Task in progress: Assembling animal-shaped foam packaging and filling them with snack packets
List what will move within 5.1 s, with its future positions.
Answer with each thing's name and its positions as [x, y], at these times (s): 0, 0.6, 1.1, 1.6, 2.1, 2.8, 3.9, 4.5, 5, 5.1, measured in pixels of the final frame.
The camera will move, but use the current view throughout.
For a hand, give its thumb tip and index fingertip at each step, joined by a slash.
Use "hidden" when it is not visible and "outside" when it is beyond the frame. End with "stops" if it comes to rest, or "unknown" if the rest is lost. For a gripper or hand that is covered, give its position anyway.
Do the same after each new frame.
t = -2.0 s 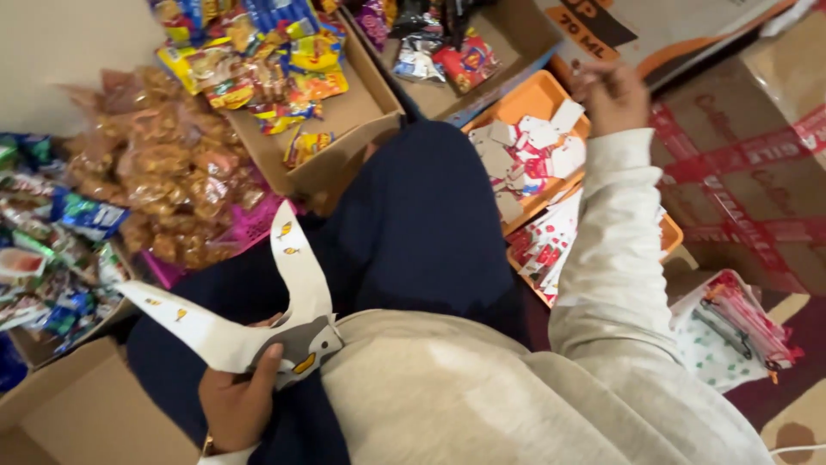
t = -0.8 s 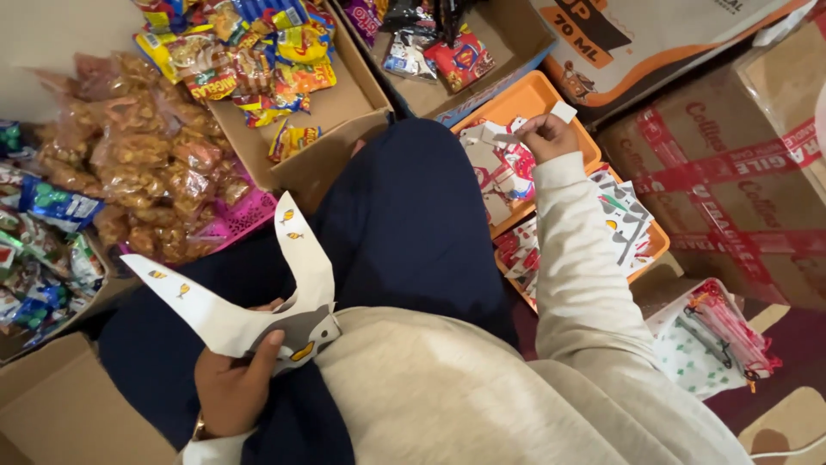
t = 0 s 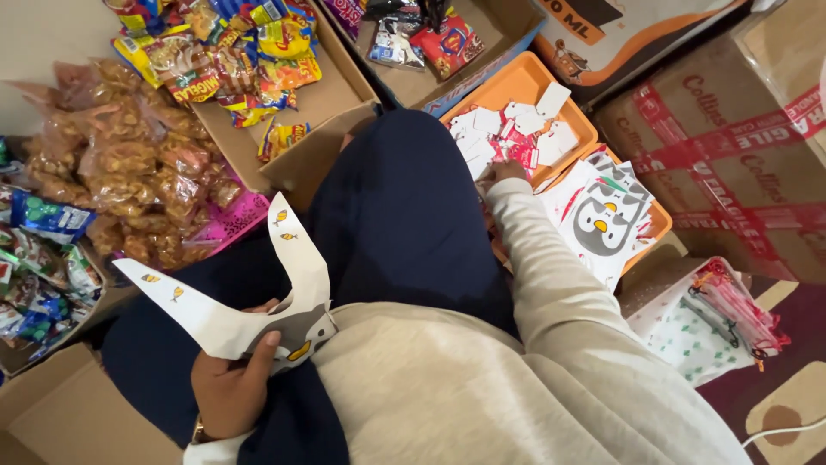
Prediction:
white penguin-print bag with long ears: [281, 328] [279, 329] [281, 331] [283, 329] [301, 319] [297, 322] [264, 353] [260, 358] [252, 355] [252, 359]
small printed paper gift tag: hidden [503, 151] [505, 101] [476, 144] [369, 242] [355, 236] [272, 335] [292, 339] [302, 327] [298, 338]
left hand: [276, 337]/[268, 314] [274, 340]/[264, 316] [280, 341]/[270, 316] [281, 340]/[272, 313] [300, 342]/[293, 321] [286, 351]/[266, 333] [275, 359]/[265, 344] [266, 360]/[254, 347] [244, 359]/[231, 349] [248, 361]/[234, 351]
right hand: [488, 185]/[490, 177] [520, 148]/[517, 139] [514, 120]/[510, 108] [484, 151]/[475, 134] [385, 222]/[361, 190] [357, 243]/[338, 210] [323, 345]/[282, 301] [298, 330]/[266, 302] [316, 349]/[277, 267] [312, 355]/[268, 281]

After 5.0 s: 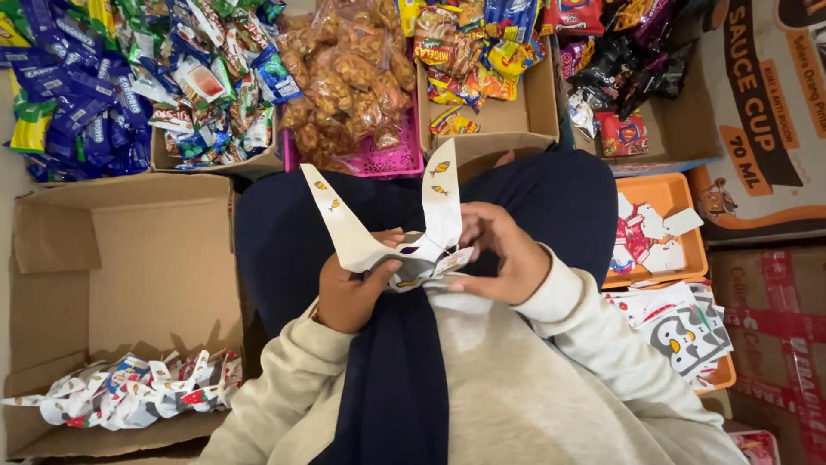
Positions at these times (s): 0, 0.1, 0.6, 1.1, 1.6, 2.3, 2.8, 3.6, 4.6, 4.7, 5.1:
white penguin-print bag with long ears: [408, 261] [409, 263] [413, 272] [413, 266] [420, 260] [433, 251] [438, 249] [441, 254] [429, 263] stops
small printed paper gift tag: [454, 261] [452, 267] [455, 282] [462, 279] [460, 271] [473, 259] [470, 258] hidden hidden hidden hidden
left hand: [403, 260]/[398, 247] [405, 263]/[399, 249] [405, 261]/[408, 258] [376, 238]/[384, 221] [387, 240]/[390, 227] [407, 247]/[414, 241] [402, 244]/[416, 237] [412, 268]/[430, 271] [409, 239]/[418, 213] [401, 231]/[420, 209] [415, 243]/[420, 222]
right hand: [455, 285]/[463, 205] [465, 283]/[466, 209] [446, 253]/[450, 200] [446, 242]/[458, 196] [447, 233]/[454, 212] [465, 222]/[465, 204] [459, 227]/[461, 212] [443, 248]/[447, 250] [447, 252]/[433, 251] [440, 254]/[433, 251] [441, 256]/[436, 258]

